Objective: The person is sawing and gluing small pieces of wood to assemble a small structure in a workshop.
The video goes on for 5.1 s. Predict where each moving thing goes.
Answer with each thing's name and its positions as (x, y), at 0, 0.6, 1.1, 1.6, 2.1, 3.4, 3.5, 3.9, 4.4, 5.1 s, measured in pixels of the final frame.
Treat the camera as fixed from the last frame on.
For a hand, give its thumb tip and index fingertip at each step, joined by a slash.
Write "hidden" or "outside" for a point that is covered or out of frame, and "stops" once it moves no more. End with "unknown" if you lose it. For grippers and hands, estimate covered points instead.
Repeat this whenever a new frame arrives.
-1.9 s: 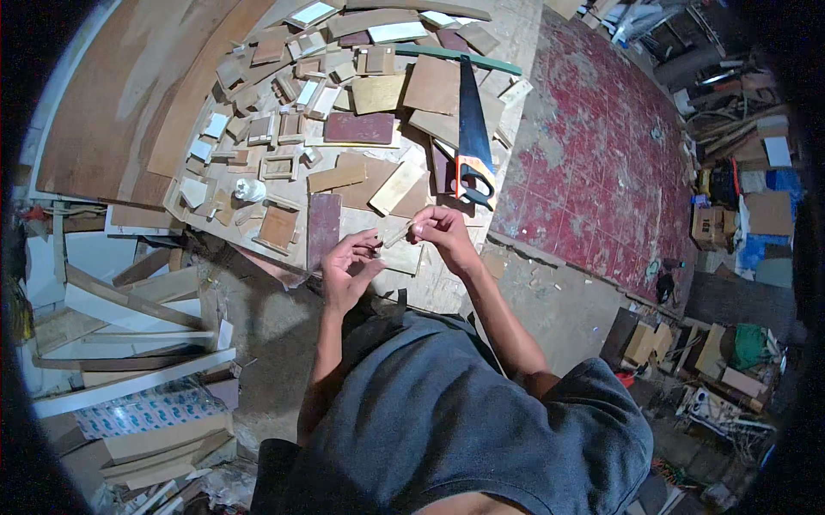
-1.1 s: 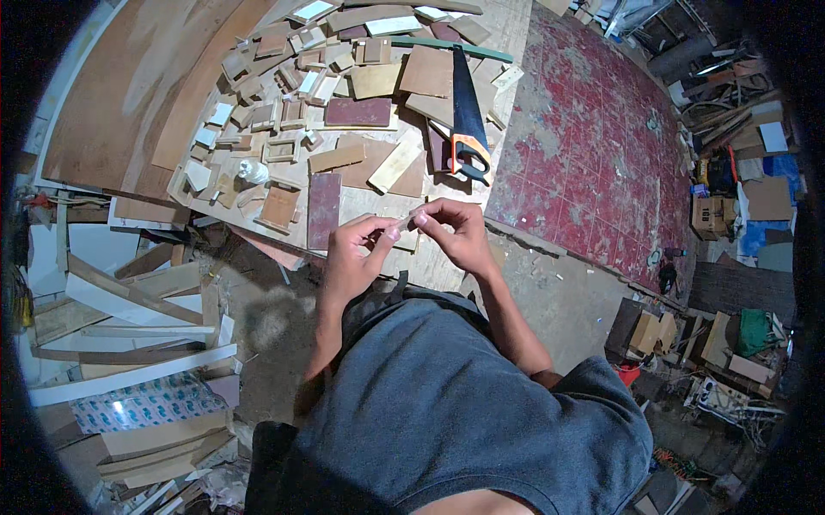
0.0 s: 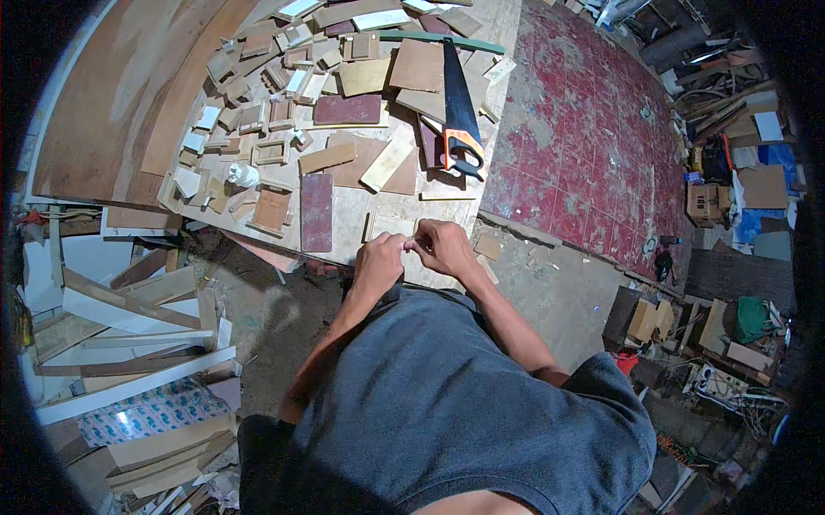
short pale wood piece: (407, 243) (362, 255) hidden hidden hidden hidden hidden (420, 263) (411, 266) hidden
thin pale wood strip: hidden hidden hidden hidden (404, 133) (419, 223) (418, 228) (430, 234) (427, 243) (465, 205)
left hand: (399, 243)/(405, 242) (367, 255)/(364, 249) (360, 268)/(355, 265) (355, 269)/(350, 265) (357, 275)/(351, 271) (406, 248)/(401, 238) (403, 251)/(399, 240) (396, 263)/(404, 250) (406, 267)/(409, 262) (369, 167)/(357, 153)
right hand: (411, 245)/(425, 240) (417, 148)/(416, 158) (406, 136)/(409, 131) (410, 141)/(407, 135) (418, 130)/(413, 121) (452, 192)/(445, 191) (449, 197)/(444, 201) (438, 210)/(438, 223) (441, 221)/(439, 231) (487, 196)/(480, 198)

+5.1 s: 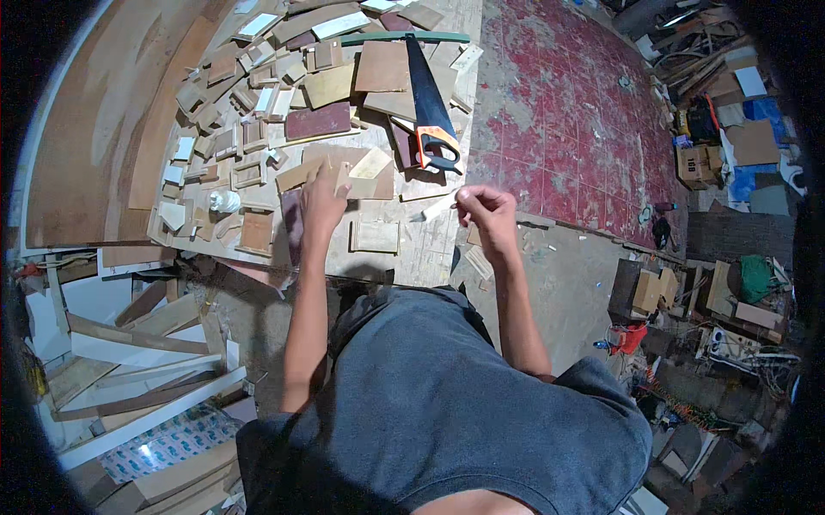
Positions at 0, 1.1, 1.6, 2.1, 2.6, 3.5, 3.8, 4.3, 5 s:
thin pale wood strip: (440, 206) (397, 223) (407, 234) (406, 252) (372, 230) (384, 259) (394, 256) (395, 262) (395, 264)
left hand: (343, 178)/(330, 166) (388, 233)/(396, 235) (398, 249)/(402, 246) (402, 253)/(408, 252) (380, 238)/(380, 234) (383, 263)/(381, 258) (391, 261)/(390, 257) (393, 261)/(390, 259) (387, 264)/(387, 267)
right hand: (460, 193)/(455, 196) (440, 218)/(437, 210) (422, 225)/(422, 223) (421, 237)/(416, 238) (410, 248)/(416, 246) (398, 248)/(397, 251) (404, 249)/(403, 255) (402, 261)/(404, 261) (400, 267)/(409, 267)

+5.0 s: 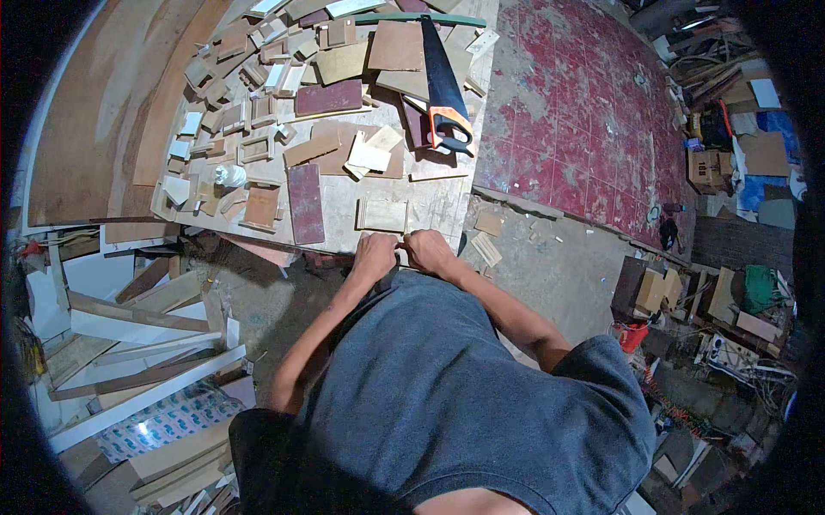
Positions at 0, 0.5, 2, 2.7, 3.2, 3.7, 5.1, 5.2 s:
thin pale wood strip: (400, 245) (404, 249) (419, 225) (410, 229) (410, 237) (405, 233) (395, 246) (368, 244)
left hand: (391, 244)/(391, 247) (397, 247)/(398, 247) (407, 220)/(412, 222) (402, 234)/(404, 236) (402, 237)/(407, 243) (398, 236)/(399, 240) (393, 251)/(390, 246) (364, 252)/(362, 248)
right hand: (405, 248)/(414, 248) (410, 249)/(413, 247) (428, 227)/(421, 218) (416, 238)/(414, 228) (418, 239)/(415, 237) (423, 223)/(421, 235) (401, 243)/(397, 238) (376, 241)/(366, 232)

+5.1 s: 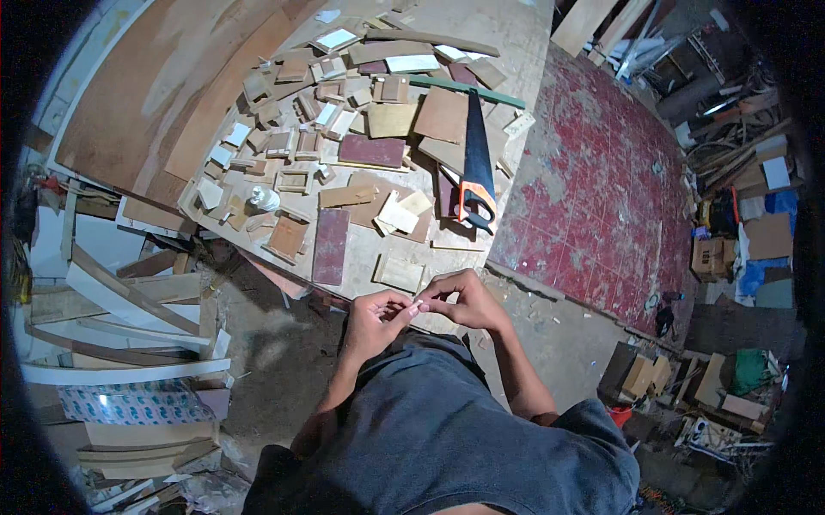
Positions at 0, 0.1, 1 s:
thin pale wood strip: (418, 306) (392, 299) (257, 304)
left hand: (414, 310)/(412, 306) (387, 305)/(386, 301) (254, 307)/(256, 304)
right hand: (424, 305)/(421, 300) (402, 298)/(394, 289) (264, 192)/(272, 188)

